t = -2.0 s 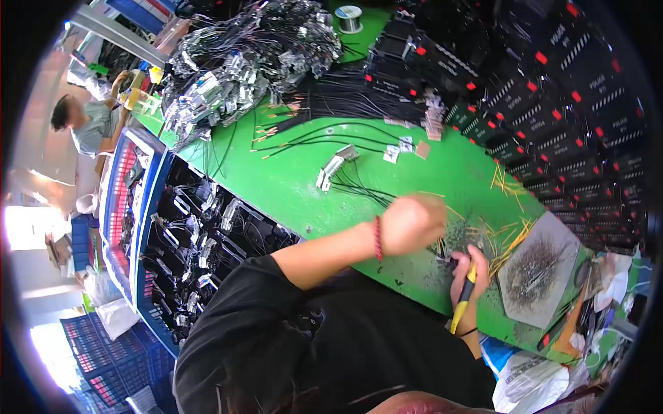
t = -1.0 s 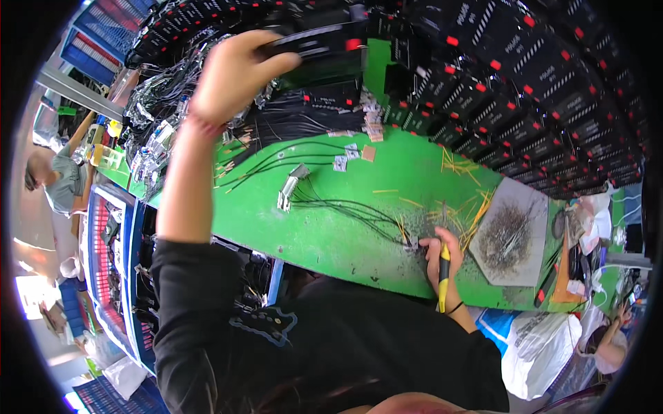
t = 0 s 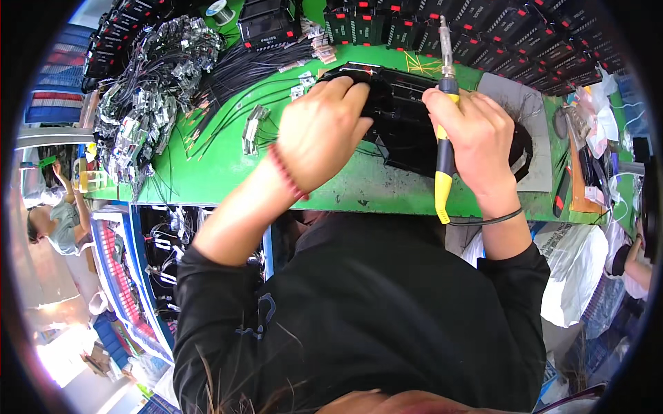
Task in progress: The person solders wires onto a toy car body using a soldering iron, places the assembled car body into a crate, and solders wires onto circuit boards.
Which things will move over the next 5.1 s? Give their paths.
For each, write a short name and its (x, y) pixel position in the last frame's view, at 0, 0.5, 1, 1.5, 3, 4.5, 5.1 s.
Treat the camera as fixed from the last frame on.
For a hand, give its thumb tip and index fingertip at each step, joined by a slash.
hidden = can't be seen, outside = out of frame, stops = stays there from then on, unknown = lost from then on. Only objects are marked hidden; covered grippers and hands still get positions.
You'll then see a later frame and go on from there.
yellow and black soldering iron: (445, 135) (430, 80) (439, 164) (444, 164) (443, 165) (436, 157) (416, 163)
black toy police car body: (414, 119) (376, 72) (361, 108) stops
left hand: (365, 123)/(361, 94) (370, 106)/(379, 100) (397, 153)/(399, 145) (392, 148)/(391, 145) (392, 148)/(391, 144) (396, 149)/(393, 146) (389, 149)/(388, 144)
right hand: (438, 109)/(436, 106) (418, 61)/(414, 58) (406, 152)/(419, 130) (415, 148)/(425, 131) (416, 154)/(424, 135) (408, 145)/(416, 126) (404, 162)/(398, 141)

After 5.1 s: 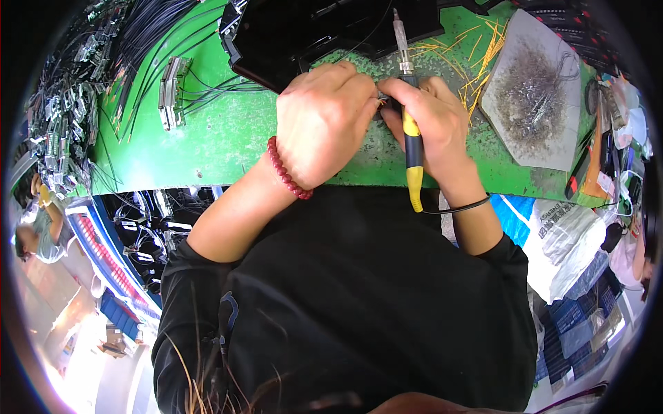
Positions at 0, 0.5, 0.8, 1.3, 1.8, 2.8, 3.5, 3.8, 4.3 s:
yellow and black soldering iron: (410, 119) (413, 124) (414, 124) (561, 204) (553, 195) (474, 158) (467, 162) stops
right hand: (392, 113)/(383, 86) (391, 111)/(397, 78) (392, 109)/(397, 76) (567, 190)/(565, 170) (550, 173)/(553, 166) (448, 138)/(457, 125) (442, 145)/(453, 131) (445, 143)/(456, 129) (440, 141)/(450, 127)

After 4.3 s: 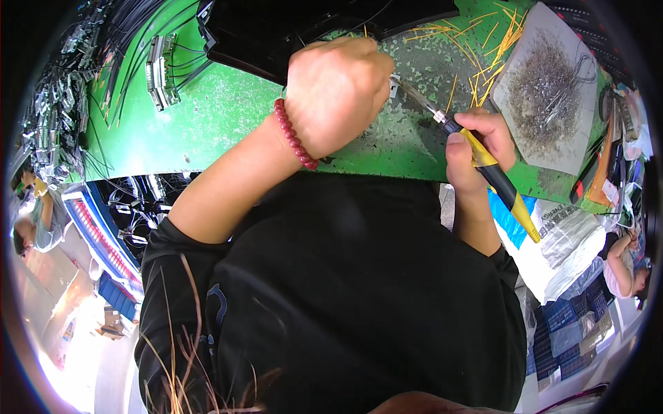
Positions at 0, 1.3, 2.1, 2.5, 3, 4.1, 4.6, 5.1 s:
yellow and black soldering iron: (476, 152) (483, 151) (479, 153) (481, 152) (458, 145) (491, 148) (485, 162) (476, 160)
right hand: (447, 132)/(459, 117) (458, 131)/(471, 119) (451, 131)/(467, 121) (454, 131)/(470, 119) (422, 117)/(429, 98) (471, 136)/(478, 87) (466, 138)/(476, 126) (447, 136)/(463, 125)

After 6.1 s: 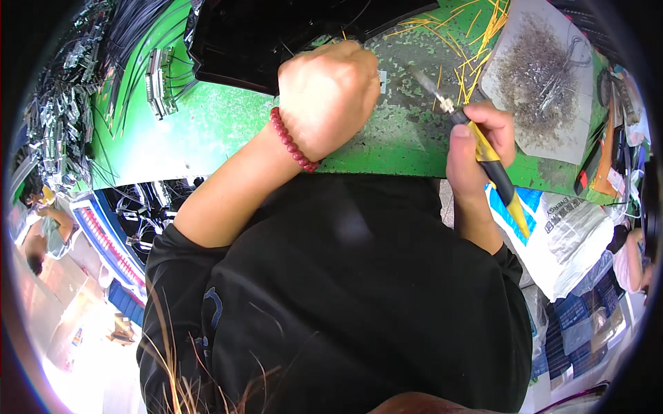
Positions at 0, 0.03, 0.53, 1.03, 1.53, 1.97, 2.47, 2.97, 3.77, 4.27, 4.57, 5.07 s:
yellow and black soldering iron: (478, 145) (480, 142) (437, 119) (418, 108) (481, 135) (472, 149) (465, 147) (476, 153) (483, 141) (432, 116) (450, 107) (423, 105)
right hand: (452, 125)/(470, 109) (453, 121)/(472, 105) (394, 91)/(412, 67) (392, 105)/(395, 74) (454, 114)/(469, 68) (447, 130)/(457, 115) (437, 133)/(448, 119) (454, 140)/(464, 122) (452, 125)/(472, 87) (398, 91)/(413, 63) (416, 77)/(430, 56) (399, 99)/(392, 78)

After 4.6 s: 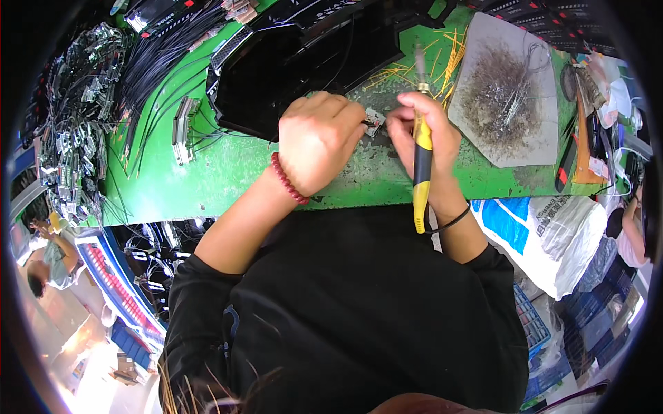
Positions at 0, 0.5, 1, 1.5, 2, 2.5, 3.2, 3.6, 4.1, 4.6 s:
yellow and black soldering iron: (423, 140) (399, 142) (430, 152) (452, 174) (441, 175) (454, 175) (457, 166) (419, 156) (415, 152) (410, 150)
small white circuit board with wires: (373, 121) (367, 135) (370, 131) (371, 132) (371, 131) (372, 131) (371, 131) (372, 129) (375, 130) (369, 127)
left hand: (359, 127)/(359, 119) (357, 127)/(356, 121) (360, 126)/(355, 129) (359, 127)/(355, 131) (359, 125)/(355, 130) (360, 126)/(356, 130) (359, 126)/(355, 130) (359, 124)/(357, 121) (359, 131)/(359, 125) (333, 98)/(352, 78)
right hand: (392, 119)/(401, 100) (380, 139)/(372, 123) (395, 127)/(403, 101) (426, 158)/(433, 143) (416, 165)/(426, 153) (430, 166)/(441, 152) (430, 152)/(435, 118) (384, 137)/(395, 116) (393, 129)/(393, 118) (391, 131)/(390, 125)

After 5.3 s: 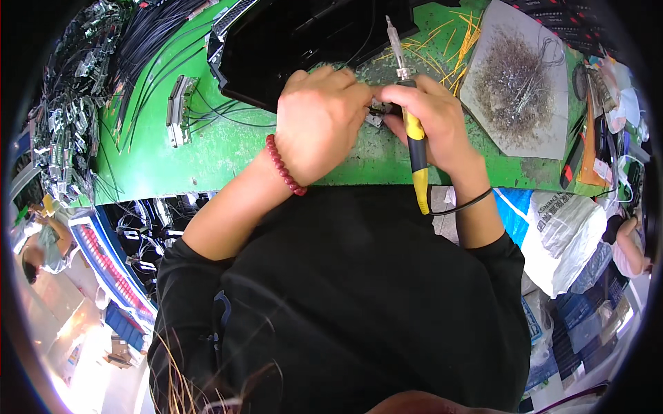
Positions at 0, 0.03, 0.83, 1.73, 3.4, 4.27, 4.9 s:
yellow and black soldering iron: (411, 119) (411, 120) (457, 138) (456, 154) (459, 150) (446, 159) (411, 153)
right hand: (392, 118)/(383, 96) (391, 119)/(381, 97) (431, 109)/(441, 75) (429, 143)/(442, 133) (439, 154)/(451, 131) (412, 137)/(422, 122) (379, 124)/(395, 104)

